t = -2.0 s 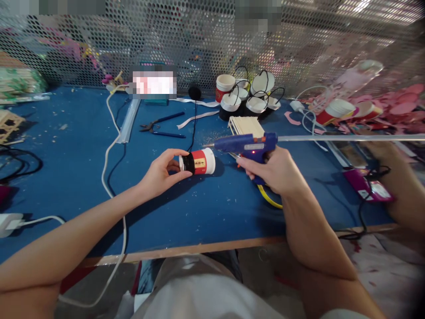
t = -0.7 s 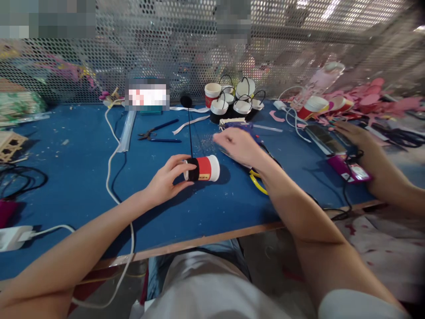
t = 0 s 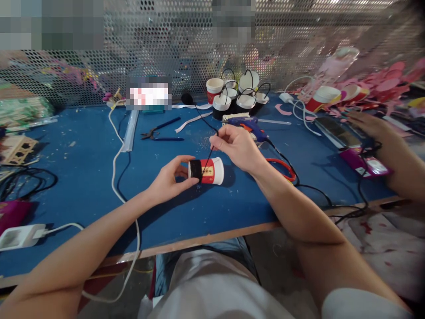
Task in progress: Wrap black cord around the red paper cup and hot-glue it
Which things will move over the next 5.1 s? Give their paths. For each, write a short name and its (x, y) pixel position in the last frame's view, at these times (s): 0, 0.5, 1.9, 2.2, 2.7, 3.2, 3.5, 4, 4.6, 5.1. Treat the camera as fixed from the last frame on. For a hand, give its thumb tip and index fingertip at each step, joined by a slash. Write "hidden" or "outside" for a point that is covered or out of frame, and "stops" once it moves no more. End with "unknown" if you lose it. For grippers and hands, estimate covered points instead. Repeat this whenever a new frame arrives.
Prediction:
red and white paper cup: (207, 171) (212, 179) (209, 179) (209, 180) (211, 179) (206, 175) (206, 174) (203, 170) (198, 165) (197, 166)
blue hot glue gun: (250, 126) (250, 126) (250, 126) (250, 126) (250, 126) (253, 123) (253, 114) (240, 123) (229, 151) (228, 156)
left hand: (198, 181)/(196, 161) (201, 190)/(201, 169) (201, 190)/(203, 170) (200, 191)/(204, 168) (200, 192)/(204, 169) (195, 185)/(200, 166) (196, 185)/(200, 166) (194, 180)/(195, 161) (191, 175)/(189, 155) (192, 174)/(189, 156)
right hand: (208, 139)/(216, 144) (204, 143)/(214, 148) (198, 157)/(207, 160) (198, 158)/(206, 161) (217, 129)/(215, 139) (249, 131)/(248, 129) (254, 129)/(257, 118) (230, 141)/(235, 144) (225, 161)/(232, 165) (225, 165)/(237, 173)

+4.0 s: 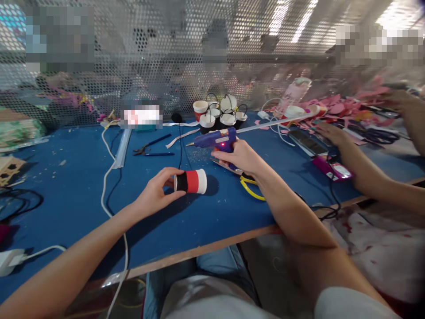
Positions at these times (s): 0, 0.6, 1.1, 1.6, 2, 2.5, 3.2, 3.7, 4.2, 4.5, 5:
blue hot glue gun: (218, 140) (215, 163) (215, 168) (216, 166) (216, 165) (217, 164) (217, 164) (217, 165) (216, 168) (214, 169) (215, 165)
right hand: (213, 154)/(218, 157) (209, 172)/(216, 176) (210, 176)/(221, 182) (210, 175)/(221, 183) (211, 174)/(217, 178) (211, 173)/(221, 180) (213, 173)/(230, 182) (214, 174)/(227, 184) (215, 175)/(215, 181) (215, 177)/(216, 185) (214, 174)/(222, 182)

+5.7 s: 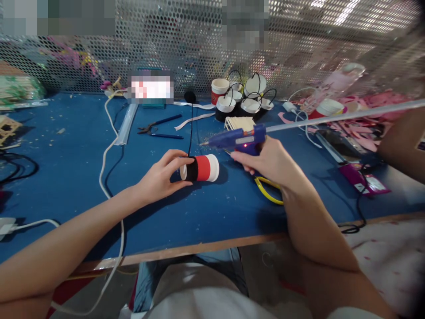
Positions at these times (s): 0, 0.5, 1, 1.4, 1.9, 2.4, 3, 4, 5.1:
red and white paper cup: (201, 168) (202, 169) (205, 179) (207, 178) (209, 183) (206, 182) stops
blue hot glue gun: (240, 140) (251, 129) (257, 134) stops
ball of black cord: (190, 97) (190, 97) (191, 95) (191, 97) (193, 97) (193, 96) (193, 97) (193, 98) (189, 105)
left hand: (190, 181)/(193, 162) (192, 183)/(194, 161) (194, 191)/(198, 169) (194, 193)/(197, 164) (196, 197)/(202, 172) (196, 194)/(200, 169) (197, 189)/(197, 167) (192, 190)/(197, 166) (190, 191)/(198, 166)
right hand: (233, 152)/(240, 152) (247, 132)/(257, 139) (189, 150)/(198, 169) (203, 148)/(208, 153) (204, 151)/(209, 157) (199, 156)/(204, 162) (200, 156)/(205, 162) (200, 157)/(205, 163) (252, 128)/(248, 129)

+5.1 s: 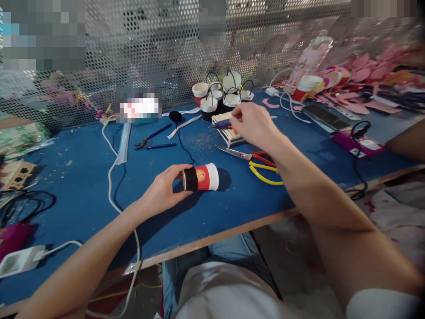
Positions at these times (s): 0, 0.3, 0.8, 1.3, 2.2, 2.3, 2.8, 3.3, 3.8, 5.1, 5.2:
red and white paper cup: (201, 178) (201, 177) (196, 169) (190, 164) (186, 164) (187, 164) (188, 165) (189, 165) (189, 166) (195, 169) (194, 169)
blue hot glue gun: (227, 124) (233, 125) (232, 122) (223, 147) (220, 156) (220, 155) (221, 157) (221, 156) (222, 157) (222, 153) (223, 153)
left hand: (190, 191)/(192, 167) (190, 191)/(193, 168) (188, 182)/(188, 163) (183, 176)/(184, 160) (184, 175)/(182, 158) (184, 176)/(182, 158) (185, 177)/(180, 158) (187, 177)/(181, 159) (186, 176)/(180, 159) (183, 177)/(190, 168) (183, 177)/(189, 167)
right hand: (234, 122)/(231, 123) (239, 133)/(243, 131) (232, 140)/(233, 136) (215, 158)/(219, 156) (215, 165)/(218, 164) (215, 164)/(218, 162) (216, 167)/(220, 166) (216, 166)/(223, 166) (216, 167)/(221, 165) (217, 161)/(219, 163) (218, 162)/(219, 162)

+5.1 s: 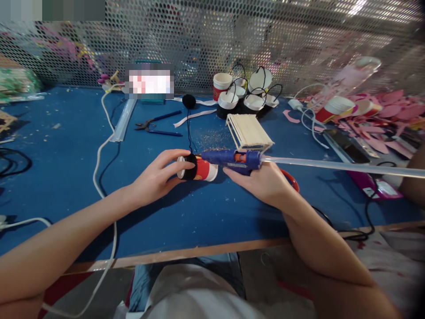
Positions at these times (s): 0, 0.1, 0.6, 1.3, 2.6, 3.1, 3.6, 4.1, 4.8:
red and white paper cup: (199, 169) (198, 168) (195, 166) (193, 162) (196, 161) (198, 164) (209, 182) (209, 185) (212, 192)
blue hot glue gun: (236, 159) (237, 160) (237, 161) (235, 166) (261, 120) (250, 127) (258, 132) stops
left hand: (183, 175)/(193, 167) (183, 174)/(193, 166) (187, 178)/(189, 158) (187, 172)/(182, 153) (187, 176)/(184, 153) (187, 178)/(188, 155) (188, 187)/(202, 183) (194, 197)/(202, 170) (196, 207)/(202, 177)
right hand: (227, 168)/(228, 169) (228, 168)/(227, 168) (227, 171)/(228, 170) (227, 175)/(226, 175) (251, 133)/(255, 134) (254, 129)/(260, 132) (196, 148)/(200, 167) (208, 151)/(210, 153) (211, 148)/(216, 153)

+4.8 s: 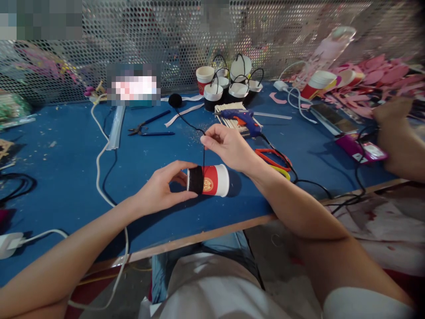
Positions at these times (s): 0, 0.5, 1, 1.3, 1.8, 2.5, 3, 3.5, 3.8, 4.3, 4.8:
red and white paper cup: (208, 180) (207, 177) (204, 173) (201, 173) (202, 174) (205, 177) (197, 164) (193, 163) (192, 160) (189, 157) (188, 157)
blue hot glue gun: (242, 118) (242, 118) (242, 118) (242, 118) (242, 118) (242, 118) (242, 118) (241, 112) (234, 111) (222, 140) (223, 143)
left hand: (195, 196)/(197, 168) (195, 192)/(198, 170) (193, 187)/(195, 161) (192, 185)/(193, 162) (195, 181)/(191, 163) (196, 188)/(202, 168) (187, 178)/(186, 156) (187, 176)/(186, 155) (184, 173)/(185, 154) (179, 167)/(183, 154) (180, 167)/(182, 153)
right hand: (200, 139)/(206, 143) (195, 147)/(201, 151) (194, 150)/(200, 154) (193, 151)/(198, 155) (193, 153)/(197, 157) (191, 153)/(192, 156) (245, 104)/(239, 104) (247, 123)/(250, 114) (232, 132)/(234, 129) (216, 153)/(223, 156) (216, 155)/(218, 157)

